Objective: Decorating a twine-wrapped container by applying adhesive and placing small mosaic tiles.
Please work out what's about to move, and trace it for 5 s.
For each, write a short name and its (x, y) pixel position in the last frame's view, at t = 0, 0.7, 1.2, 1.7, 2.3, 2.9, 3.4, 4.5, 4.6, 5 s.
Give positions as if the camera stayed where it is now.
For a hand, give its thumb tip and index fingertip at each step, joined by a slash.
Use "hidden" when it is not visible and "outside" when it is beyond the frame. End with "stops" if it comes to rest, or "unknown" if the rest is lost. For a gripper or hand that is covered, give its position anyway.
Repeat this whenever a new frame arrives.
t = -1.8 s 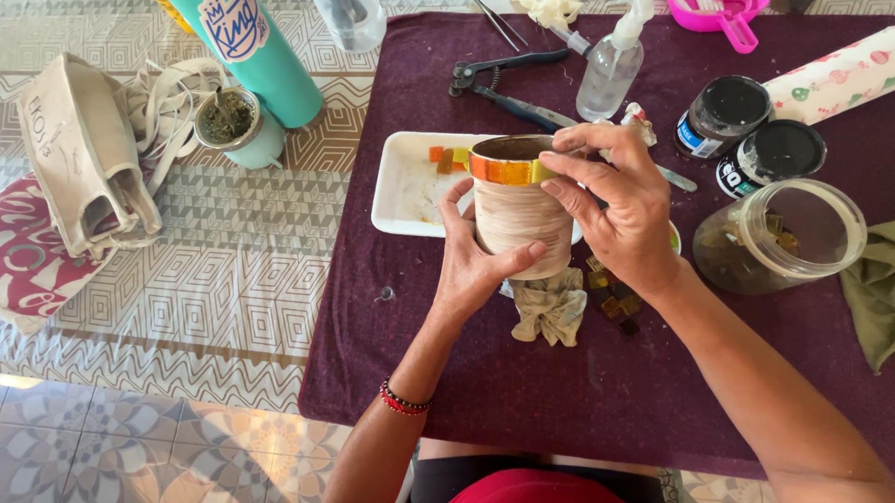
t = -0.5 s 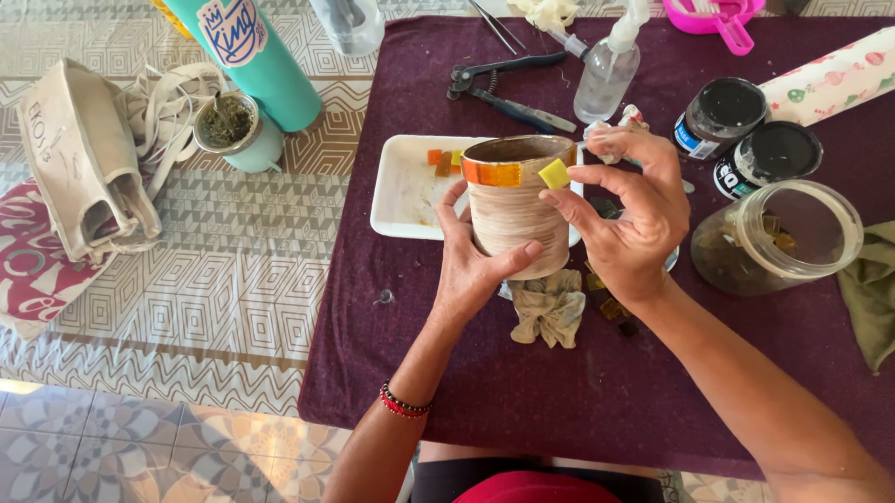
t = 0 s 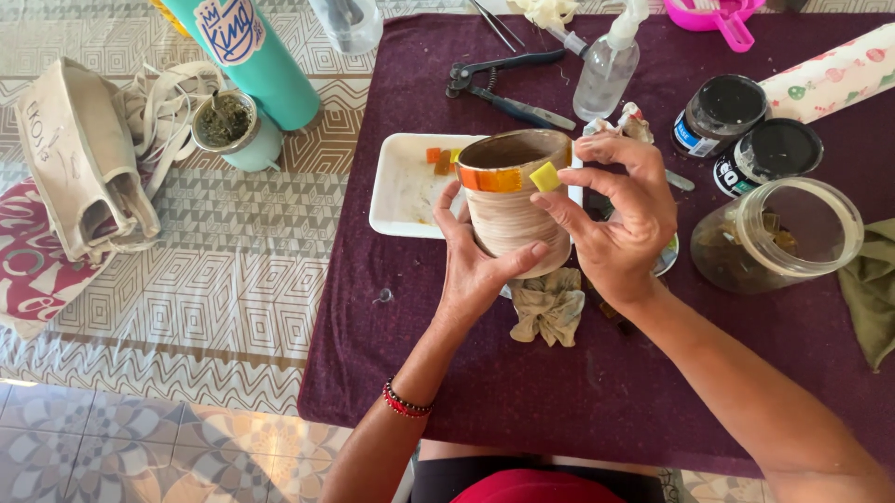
right hand: (531, 190)/(566, 172) (526, 190)/(563, 177) (525, 197)/(568, 175) (533, 194)/(537, 167) (531, 186)/(533, 167) (535, 188)/(536, 171) (539, 199)/(543, 164) (538, 189)/(543, 180) stops

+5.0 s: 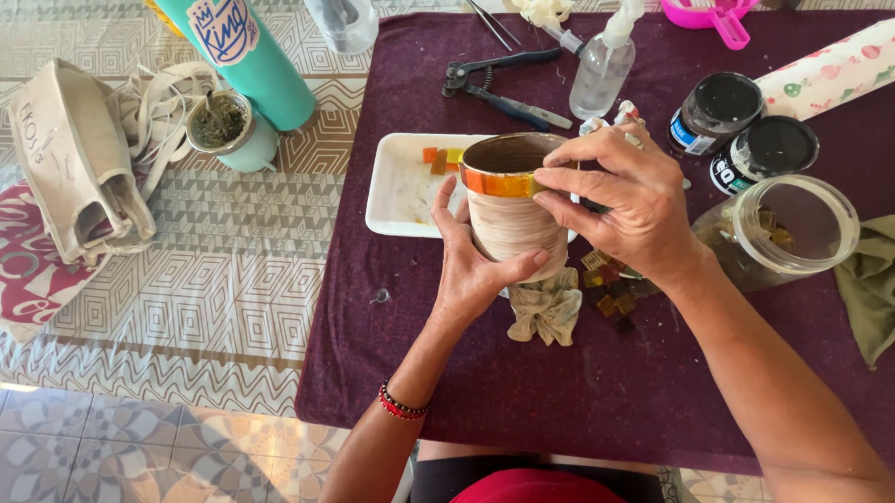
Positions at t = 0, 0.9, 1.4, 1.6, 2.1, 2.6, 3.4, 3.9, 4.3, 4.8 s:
right hand: (536, 188)/(538, 181) (529, 217)/(545, 159) (526, 193)/(559, 171) (529, 191)/(556, 169) (542, 187)/(548, 164) (545, 185)/(530, 170) (539, 198)/(552, 157) (540, 189)/(542, 178) stops

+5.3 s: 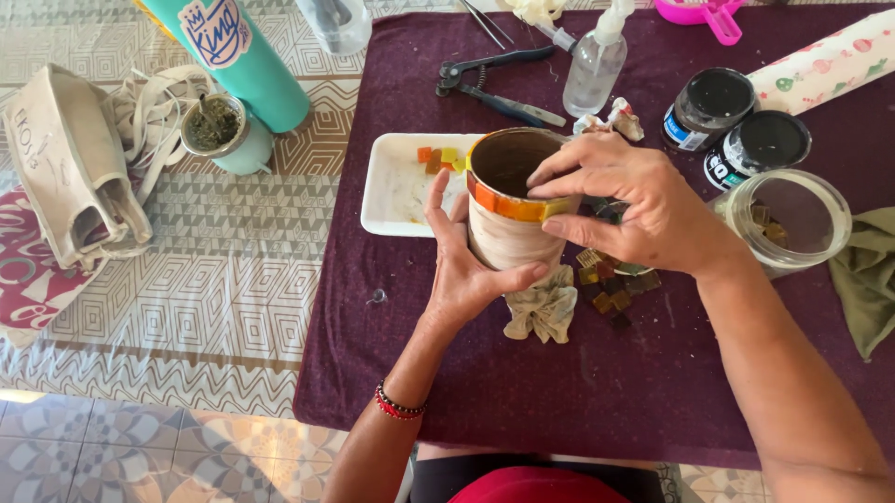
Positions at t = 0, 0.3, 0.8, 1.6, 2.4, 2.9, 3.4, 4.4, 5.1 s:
right hand: (545, 227)/(531, 198) (546, 225)/(534, 208) (548, 223)/(538, 216) (548, 224)/(539, 212) (545, 224)/(537, 210) (547, 250)/(528, 197) (519, 226)/(523, 198) (523, 236)/(522, 189) (547, 211)/(532, 162)

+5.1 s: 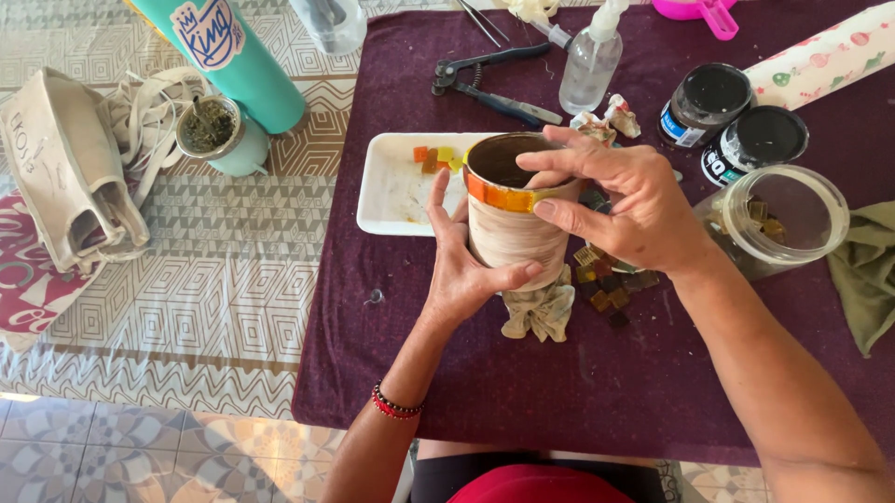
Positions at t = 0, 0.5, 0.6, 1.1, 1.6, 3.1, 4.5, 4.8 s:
right hand: (541, 209)/(525, 160) (542, 206)/(527, 160) (543, 206)/(528, 160) (545, 217)/(524, 158) (541, 201)/(526, 160) (542, 214)/(525, 161) (536, 218)/(521, 162) (549, 220)/(537, 129)

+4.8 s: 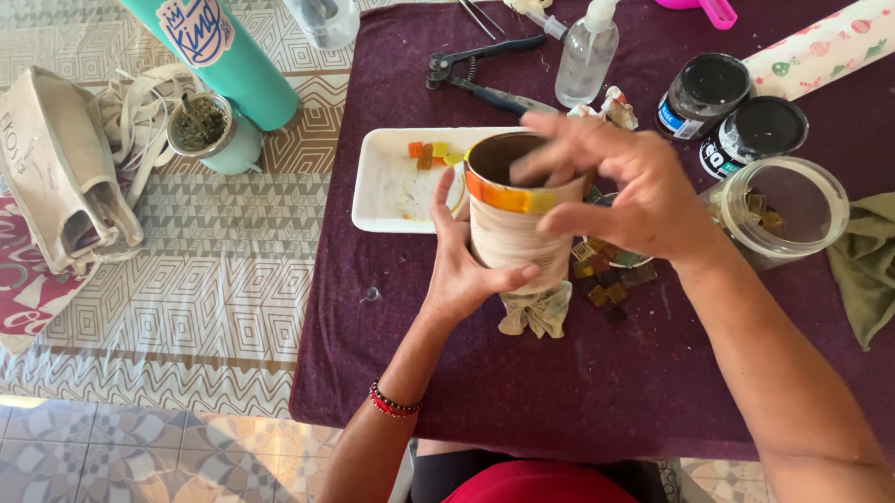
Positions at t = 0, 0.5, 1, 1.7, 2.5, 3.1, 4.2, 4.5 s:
twine-wrapped container: (522, 212) (508, 208) (411, 164) (414, 163) (417, 169) (467, 181) (514, 203) (513, 203)
yellow mosaic tile: (541, 201) (482, 173) (355, 152) (388, 136) (382, 144) (442, 151) (505, 164) (505, 167)
adhesive syringe: hidden hidden (523, 149) (509, 148) (628, 70) (694, 92) (660, 128) (654, 129)
left hand: (532, 270)/(448, 169) (494, 253)/(470, 180) (419, 216)/(396, 164) (428, 198)/(391, 167) (429, 208)/(405, 184) (470, 225)/(447, 174) (510, 243)/(485, 199) (511, 245)/(484, 199)
right hand: (545, 217)/(532, 124) (674, 116)/(589, 93) (573, 133)/(566, 110) (529, 157)/(525, 150) (666, 35)/(672, 33) (866, 70)/(819, 17) (853, 86)/(729, 98) (803, 67)/(721, 79)

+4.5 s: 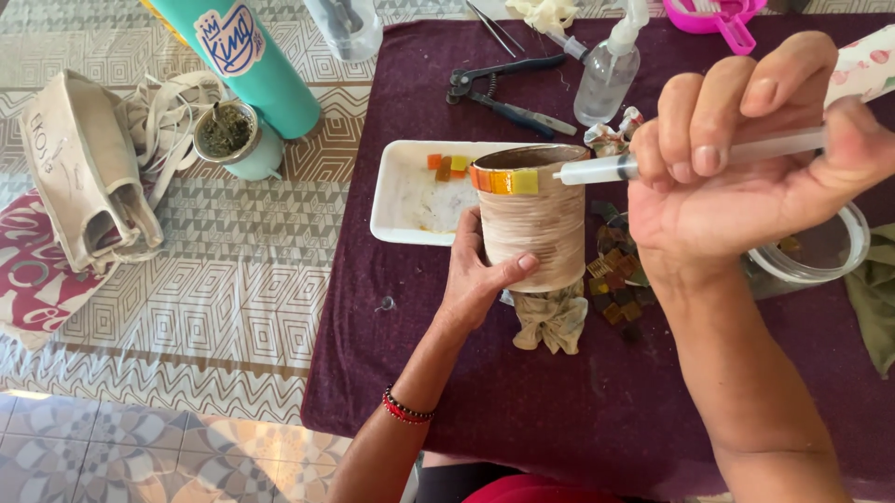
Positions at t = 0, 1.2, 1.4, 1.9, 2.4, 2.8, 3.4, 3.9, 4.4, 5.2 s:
adhesive syringe: (692, 158) (666, 169) (666, 167) (664, 165) (673, 161) (680, 160) (684, 159) (674, 161) (670, 162) (691, 158)
right hand: (840, 104)/(755, 111) (786, 123)/(732, 111) (774, 118)/(729, 110) (767, 115)/(720, 104) (786, 105)/(739, 100) (793, 101)/(751, 101) (806, 98)/(762, 98) (790, 100)/(748, 100) (776, 96)/(730, 90) (810, 95)/(769, 84)

